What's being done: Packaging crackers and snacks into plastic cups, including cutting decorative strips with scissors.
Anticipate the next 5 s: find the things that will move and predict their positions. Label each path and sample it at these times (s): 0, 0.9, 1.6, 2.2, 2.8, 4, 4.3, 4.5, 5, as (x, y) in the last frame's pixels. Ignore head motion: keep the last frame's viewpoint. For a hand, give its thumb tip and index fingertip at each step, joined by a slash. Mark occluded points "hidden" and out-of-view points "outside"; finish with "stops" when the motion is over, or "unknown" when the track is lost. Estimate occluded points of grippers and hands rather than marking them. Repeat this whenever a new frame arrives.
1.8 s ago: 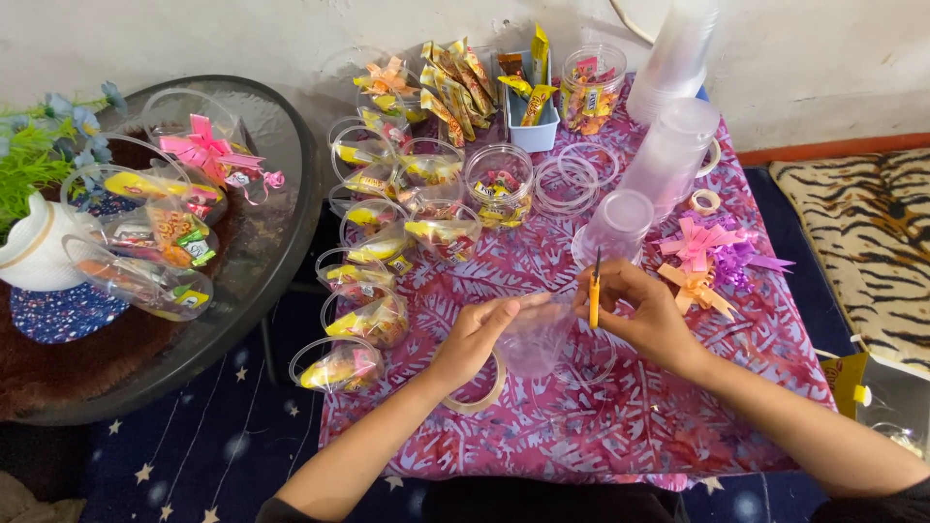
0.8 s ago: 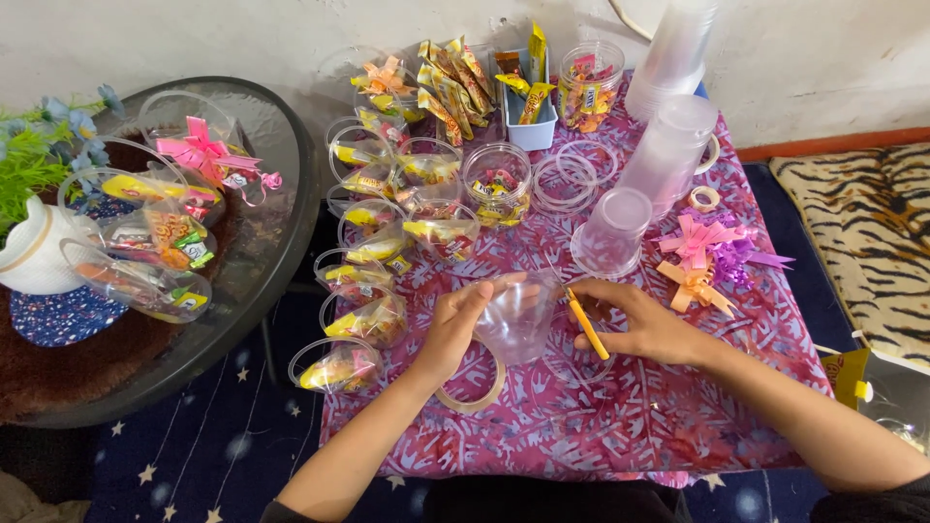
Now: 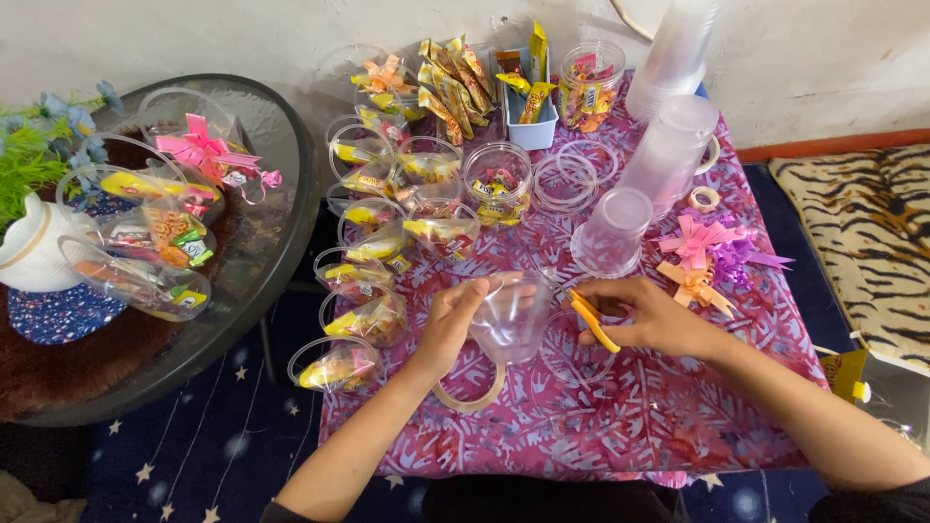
clear plastic cup: (510, 317) (511, 320) (514, 328) (510, 327) (530, 311) (506, 269) (514, 268) (518, 273) (503, 286)
orange-handled scissors: (586, 315) (591, 319) (595, 324) (594, 316) (575, 306) (577, 287) (580, 284) (582, 284) (578, 307)
left hand: (489, 277)/(521, 274) (489, 281)/(524, 278) (499, 294)/(531, 289) (496, 297)/(522, 283) (552, 368)/(513, 258) (484, 280)/(492, 246) (514, 307)/(493, 241) (519, 316)/(497, 246) (503, 322)/(482, 259)
right hand: (577, 342)/(563, 311) (581, 342)/(563, 313) (587, 347)/(569, 321) (586, 341)/(574, 323) (567, 339)/(560, 318) (580, 308)/(561, 277) (581, 310)/(568, 281) (583, 303)/(566, 290) (576, 318)/(562, 298)

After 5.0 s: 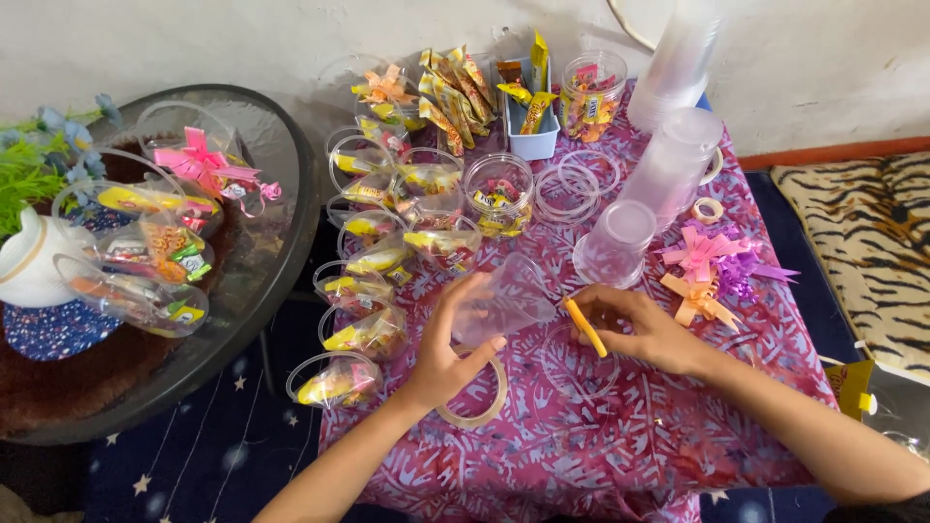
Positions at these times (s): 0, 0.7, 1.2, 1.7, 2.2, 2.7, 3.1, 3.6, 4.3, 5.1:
clear plastic cup: (504, 301) (510, 305) (507, 302) (501, 298) (501, 294) (507, 309) (503, 307) (508, 318) (504, 317) (509, 337)
orange-handled scissors: (580, 321) (576, 323) (576, 322) (574, 321) (578, 320) (579, 328) (580, 326) (581, 331) (582, 336) (581, 344)
left hand: (504, 337)/(482, 274) (505, 342)/(490, 280) (504, 340)/(488, 276) (498, 335)/(482, 269) (493, 336)/(480, 268) (497, 352)/(496, 282) (491, 349)/(493, 279) (493, 359)/(505, 291) (479, 361)/(503, 293) (480, 370)/(514, 306)
right hand: (578, 334)/(564, 312) (576, 342)/(562, 317) (580, 336)/(564, 307) (581, 336)/(563, 307) (588, 330)/(571, 303) (585, 345)/(565, 311) (589, 339)/(569, 311) (585, 348)/(567, 312) (590, 350)/(569, 317) (587, 360)/(565, 322)

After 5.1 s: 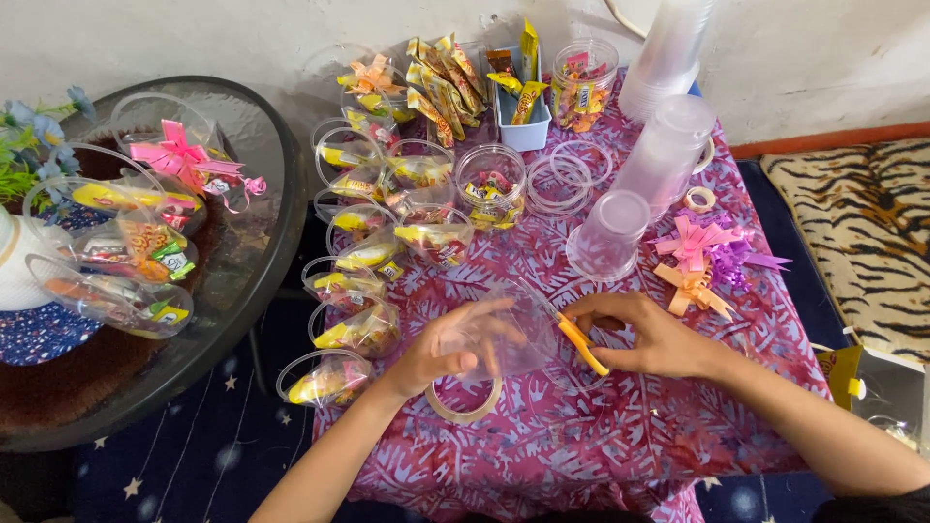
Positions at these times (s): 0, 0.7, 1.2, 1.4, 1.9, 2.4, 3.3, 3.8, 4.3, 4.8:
clear plastic cup: (503, 333) (507, 338) (509, 338) (501, 314) (515, 318) (520, 338) (488, 305) (498, 313) stops
orange-handled scissors: (575, 338) (573, 338) (572, 330) (574, 318) (572, 300) (569, 301) (572, 330) stops
left hand: (474, 367)/(508, 301) (474, 368)/(514, 309) (477, 366)/(516, 309) (489, 356)/(491, 270) (514, 369)/(514, 297) (516, 388)/(512, 292) (501, 342)/(466, 268) (510, 353)/(481, 277) (510, 353)/(486, 279) (511, 355)/(488, 280)
right hand: (583, 354)/(560, 317) (580, 353)/(556, 316) (582, 343)/(562, 313) (580, 335)/(557, 307) (576, 320)/(552, 300) (572, 327)/(551, 301) (571, 348)/(557, 317) (567, 356)/(553, 328) stops

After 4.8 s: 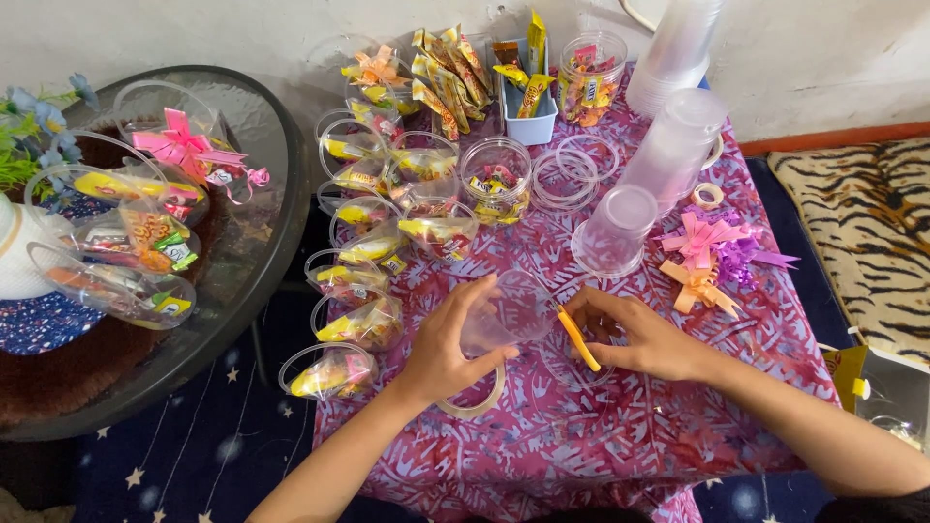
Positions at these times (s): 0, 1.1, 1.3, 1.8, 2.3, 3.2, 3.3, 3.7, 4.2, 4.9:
clear plastic cup: (506, 311) (502, 310) (504, 310) (498, 308) (491, 307) (499, 318) (500, 319) (501, 322) (498, 322) (499, 330)
left hand: (516, 350)/(494, 275) (517, 347)/(491, 272) (516, 349)/(492, 275) (509, 348)/(487, 272) (500, 346)/(484, 272) (506, 360)/(496, 280) (506, 360)/(496, 280) (507, 366)/(501, 286) (500, 368)/(498, 284) (500, 373)/(506, 289)
right hand: (571, 353)/(561, 323) (572, 352)/(561, 325) (572, 352)/(561, 325) (580, 347)/(565, 318) (587, 342)/(567, 320) (584, 357)/(561, 323) stops

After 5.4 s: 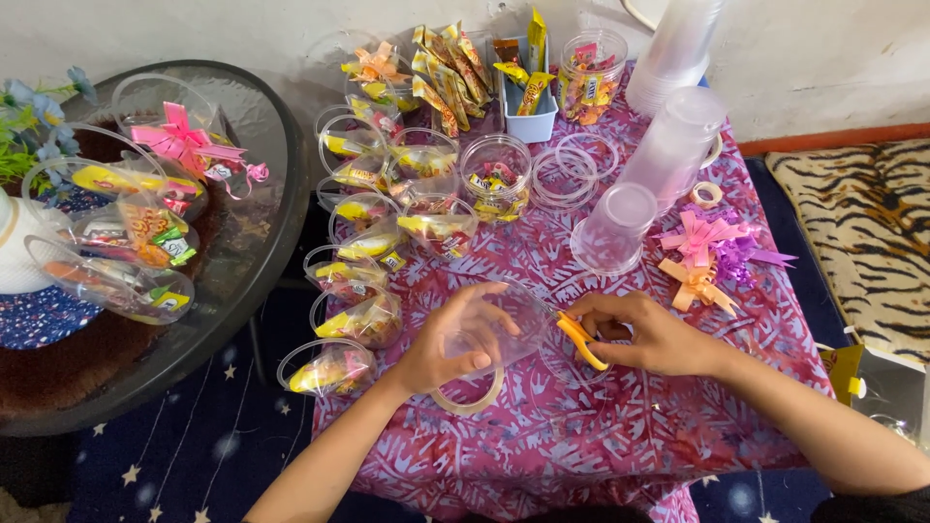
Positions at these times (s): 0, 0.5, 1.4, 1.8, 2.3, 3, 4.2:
clear plastic cup: (498, 328) (495, 335) (494, 337) (498, 344) (503, 341) (479, 290) (476, 281)
orange-handled scissors: (575, 336) (573, 343) (570, 342) (571, 344) (572, 338) (583, 284) hidden
left hand: (493, 365)/(505, 286) (491, 373)/(511, 292) (491, 375)/(515, 296) (495, 379)/(521, 304) (490, 377)/(520, 299) (495, 316)/(476, 260) (490, 314)/(464, 254)
right hand: (588, 348)/(561, 321) (582, 359)/(559, 328) (577, 355)/(553, 327) (580, 359)/(554, 329) (585, 348)/(560, 324) (598, 307)/(589, 277) (566, 296)/(556, 288)

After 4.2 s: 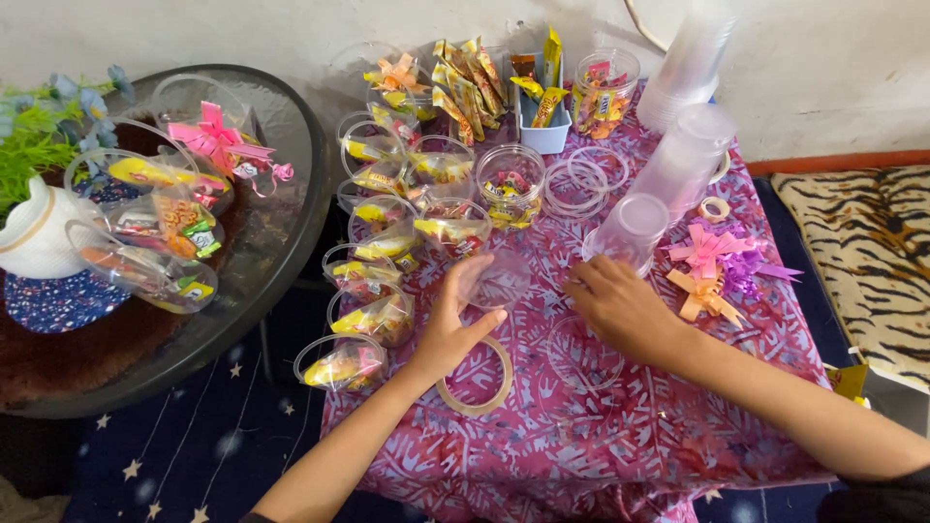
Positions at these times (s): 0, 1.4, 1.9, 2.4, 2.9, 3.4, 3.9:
clear plastic cup: (493, 283) (496, 281) (513, 283) (533, 278) (520, 275) (521, 269) (472, 275)
yellow snack packet: (527, 87) (527, 87) (527, 87) (527, 87) (518, 123) (504, 173) (472, 272)
clear plastic rim ring: (586, 356) (594, 379) (579, 362) stops
left hand: (506, 316)/(482, 256) (503, 312)/(477, 245) (525, 327)/(491, 248) (540, 314)/(519, 247) (535, 318)/(508, 243) (501, 296)/(476, 236) (490, 296)/(458, 244)
right hand: (579, 302)/(569, 294) (578, 336)/(564, 337) (595, 309)/(587, 297) (557, 99)/(552, 107) (538, 84)/(544, 99) (530, 142)/(519, 111) (480, 246)/(479, 252)

